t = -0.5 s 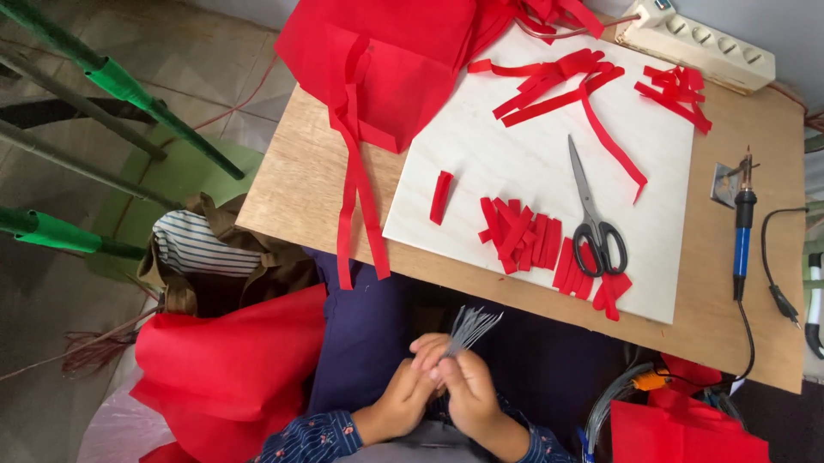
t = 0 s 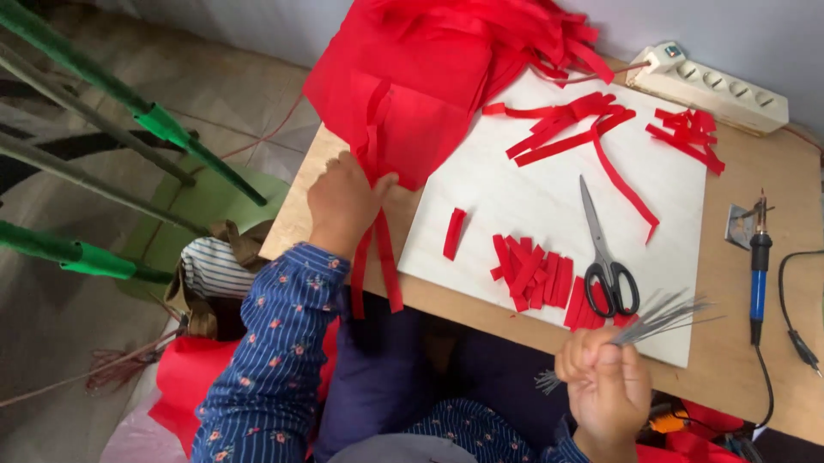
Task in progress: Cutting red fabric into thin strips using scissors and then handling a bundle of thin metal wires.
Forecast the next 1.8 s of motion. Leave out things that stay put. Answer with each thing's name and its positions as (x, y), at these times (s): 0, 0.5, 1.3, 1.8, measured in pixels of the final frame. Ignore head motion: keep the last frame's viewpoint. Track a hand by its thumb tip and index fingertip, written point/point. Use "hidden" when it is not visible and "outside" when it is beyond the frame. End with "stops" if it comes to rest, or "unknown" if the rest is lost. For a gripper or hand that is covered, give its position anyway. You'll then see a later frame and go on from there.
bundle of thin metal wires: (618, 341) (649, 335) (631, 307) (683, 240)
long folded red fabric strip: (371, 193) (319, 207) (364, 206) (364, 206)
left hand: (395, 176)/(349, 169) (327, 151)/(331, 155) (371, 162)/(387, 151) (347, 100)/(322, 111)
right hand: (609, 349)/(584, 367) (640, 341)/(614, 357) (623, 317)/(601, 342) (676, 250)/(656, 272)

